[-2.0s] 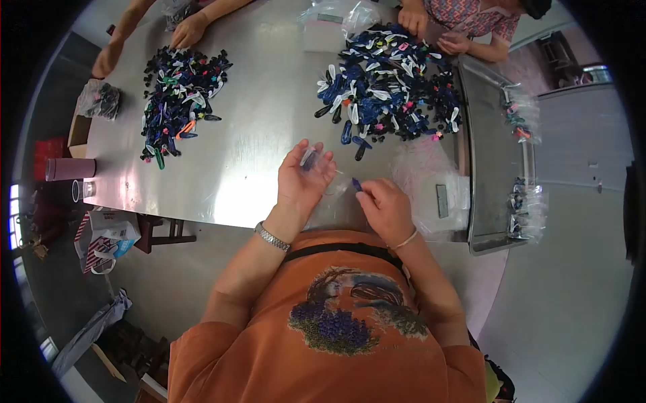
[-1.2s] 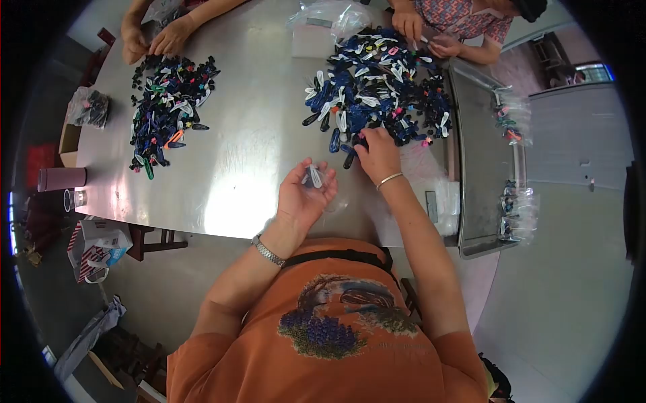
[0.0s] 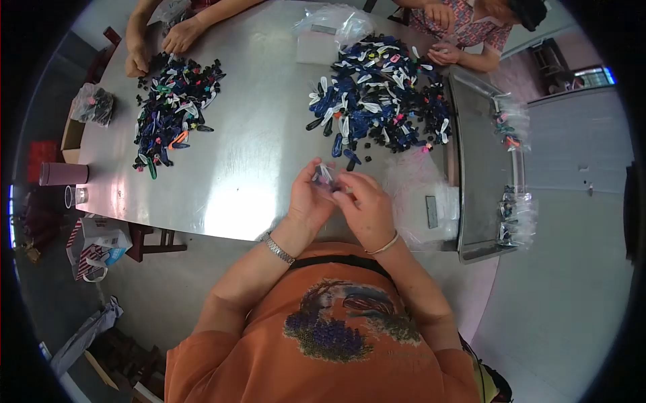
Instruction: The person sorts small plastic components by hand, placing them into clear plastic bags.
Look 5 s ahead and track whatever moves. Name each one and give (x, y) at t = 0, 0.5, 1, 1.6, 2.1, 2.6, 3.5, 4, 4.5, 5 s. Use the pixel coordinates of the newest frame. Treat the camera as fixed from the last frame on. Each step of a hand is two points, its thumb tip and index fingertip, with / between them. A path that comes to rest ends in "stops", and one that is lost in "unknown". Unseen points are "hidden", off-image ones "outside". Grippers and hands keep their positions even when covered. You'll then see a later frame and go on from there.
clear plastic bag: (326, 181) (340, 186) (292, 184) (330, 185) (363, 189) (390, 183) (516, 231) (516, 228) hidden hidden
small pink claw clip: (340, 190) (327, 185) (283, 176) (313, 188) (340, 199) hidden hidden hidden hidden hidden
left hand: (313, 163)/(322, 161) (315, 165)/(326, 161) (280, 159)/(286, 159) (302, 168)/(308, 167) (338, 175)/(345, 176) (348, 171)/(354, 173) (343, 178)/(349, 177) (341, 179)/(343, 177) stops
right hand: (340, 194)/(342, 178) (362, 197)/(363, 187) (312, 235)/(305, 234) (355, 190)/(366, 167) (382, 194)/(391, 164) (405, 199)/(406, 193) (497, 229)/(505, 225) (497, 227)/(506, 223) (447, 226)/(451, 217) (444, 203)/(448, 202)

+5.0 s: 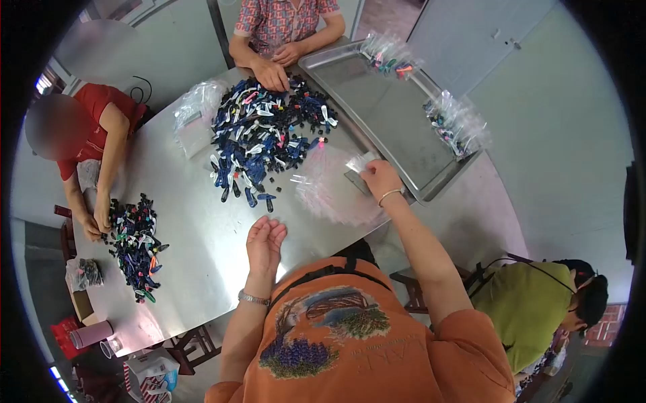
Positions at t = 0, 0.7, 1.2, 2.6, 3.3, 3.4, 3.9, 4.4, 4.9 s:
clear plastic bag: (359, 163) (334, 164) (290, 204) (263, 243) (252, 246) (251, 246) (242, 239) stops
blue snap hair clip: (265, 196) (265, 196) (265, 196) (265, 196) (264, 197) (263, 200) (261, 219) (259, 240) (246, 241)
black snap hair clip: (270, 205) (270, 205) (270, 205) (270, 205) (269, 202) (268, 200) (262, 233) (257, 234) (249, 240)
left hand: (265, 224)/(266, 217) (279, 212)/(283, 205) (269, 212)/(273, 212) (239, 220)/(256, 212) (235, 234)/(238, 229) (234, 235)/(238, 230) (222, 227)/(227, 220) (216, 231)/(221, 220) (218, 236)/(225, 226)
right hand: (364, 172)/(369, 168) (359, 157)/(358, 156) (311, 187)/(308, 183) (279, 254)/(272, 252) (266, 204)/(268, 196) (267, 205)/(270, 198) (261, 235)/(265, 234) (255, 236)/(256, 233) (244, 206)/(245, 202)

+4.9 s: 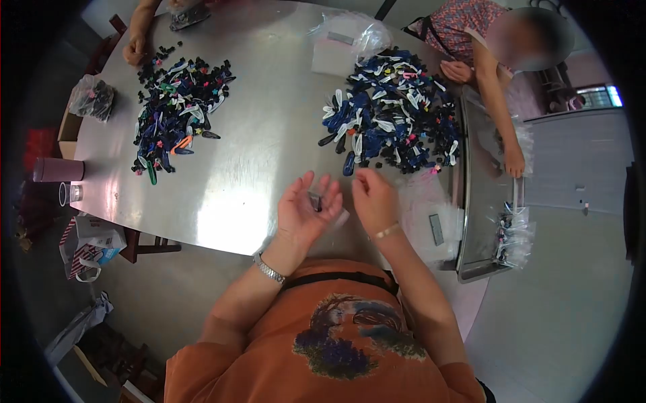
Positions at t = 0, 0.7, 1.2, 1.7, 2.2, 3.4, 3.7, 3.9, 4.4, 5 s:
clear plastic bag: (323, 205) (325, 204) (331, 210) (332, 214) (332, 213) (342, 215) (355, 220) (355, 216) (474, 226) (527, 239)
blue snap hair clip: (314, 201) (317, 199) (327, 206) hidden hidden hidden hidden hidden hidden hidden
white snap hair clip: hidden (367, 169) (340, 216) (325, 206) (324, 205) (333, 208) (347, 204) hidden hidden hidden
left hand: (298, 180)/(312, 174) (303, 177)/(313, 172) (316, 182)/(325, 176) (312, 184)/(323, 180) (313, 185)/(322, 180) (320, 191)/(336, 185) (338, 203)/(348, 200) (335, 205)/(341, 200) (341, 204)/(342, 195) (338, 209)/(339, 202)
right hand: (356, 178)/(358, 174) (365, 178)/(369, 179) (342, 223)/(345, 213) (368, 173)/(375, 163) (362, 175)/(363, 168) (357, 225)/(362, 210) (375, 228)/(378, 210) (378, 223)/(392, 201) (478, 240)/(488, 226) (526, 240)/(533, 237)

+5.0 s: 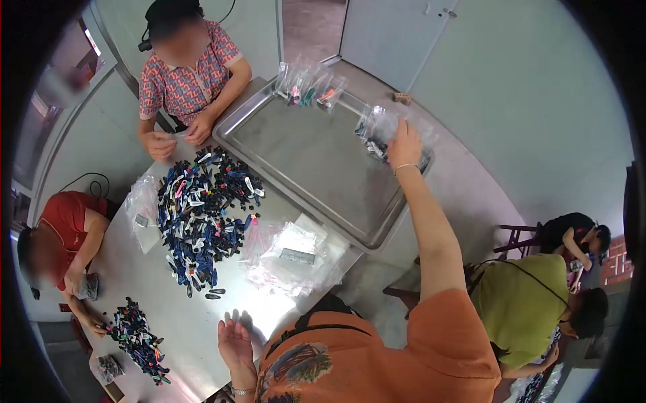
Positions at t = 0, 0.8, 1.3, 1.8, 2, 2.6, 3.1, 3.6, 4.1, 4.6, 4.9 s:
clear plastic bag: hidden hidden hidden (296, 236) (295, 235) (263, 272) (250, 317) (236, 307) (236, 313) (244, 324) (238, 327)
left hand: (221, 325)/(223, 318) (226, 326)/(227, 319) (235, 322)/(234, 314) (242, 319)/(240, 311) (240, 321)/(238, 313) (239, 307)/(255, 295) (233, 298)/(247, 293) (233, 295)/(235, 297) (216, 303)/(222, 290) (225, 311)/(223, 300) (224, 317)/(224, 307)
right hand: (396, 138)/(399, 126) (373, 164)/(372, 153) (298, 268)/(293, 266) (307, 237)/(311, 233) (309, 238)/(311, 236) (279, 251)/(279, 248) (275, 332)/(266, 334) (260, 315)/(250, 312) (250, 314)/(242, 313) (241, 318)/(236, 317) (238, 323)/(233, 321)

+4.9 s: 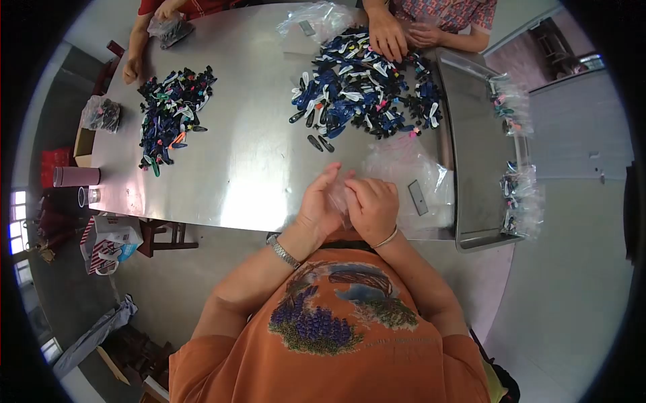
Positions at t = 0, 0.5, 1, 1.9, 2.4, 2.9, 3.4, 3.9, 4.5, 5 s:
clear plastic bag: (339, 193) (310, 191) (305, 188) (305, 186) (298, 185) (303, 178) (301, 181) (311, 184) (326, 169) (321, 178)
black snap hair clip: (315, 143) (315, 143) (315, 143) (315, 143) (313, 141) (320, 185) (313, 183) (308, 180) hidden hidden
small pink claw clip: hidden hidden hidden hidden hidden (396, 129) hidden hidden (350, 170) (338, 173)
left hand: (335, 172)/(339, 164) (292, 161)/(297, 162) (288, 162)/(290, 162) (288, 163)/(295, 162) (280, 168)/(285, 166) (283, 159)/(287, 158) (281, 161)/(291, 157) (300, 164)/(306, 163) (312, 151)/(317, 151) (310, 160)/(318, 158)
right hand: (350, 191)/(350, 185) (331, 163)/(328, 152) (337, 143)/(336, 138) (315, 186)/(315, 178) (314, 146)/(319, 142) (325, 190)/(322, 182) (400, 135)/(401, 124) (385, 129)/(384, 123) (353, 179)/(348, 163) (342, 188)/(336, 174)

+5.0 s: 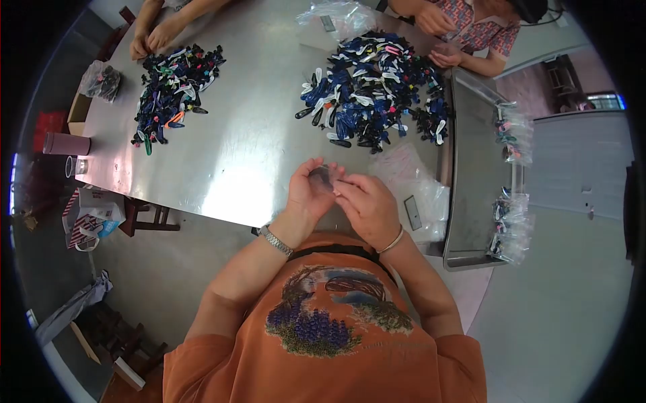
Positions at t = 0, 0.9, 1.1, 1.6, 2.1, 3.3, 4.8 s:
clear plastic bag: (323, 181) (321, 186) (320, 184) (319, 180) (327, 187) (502, 221) hidden
small pink claw clip: (345, 182) (325, 182) (326, 181) (322, 178) (322, 180) hidden hidden
white snap hair clip: hidden (367, 137) (369, 144) (365, 147) (326, 173) hidden hidden
left hand: (312, 160)/(321, 160) (310, 167)/(319, 167) (309, 164)/(319, 165) (307, 161)/(317, 160) (306, 163)/(320, 162) (328, 175)/(329, 163) (330, 189)/(332, 180)
right hand: (346, 196)/(342, 181) (371, 143)/(371, 133) (373, 147)/(373, 136) (369, 161)/(371, 148) (344, 194)/(348, 175) (504, 224)/(516, 212) (438, 191)/(444, 186)

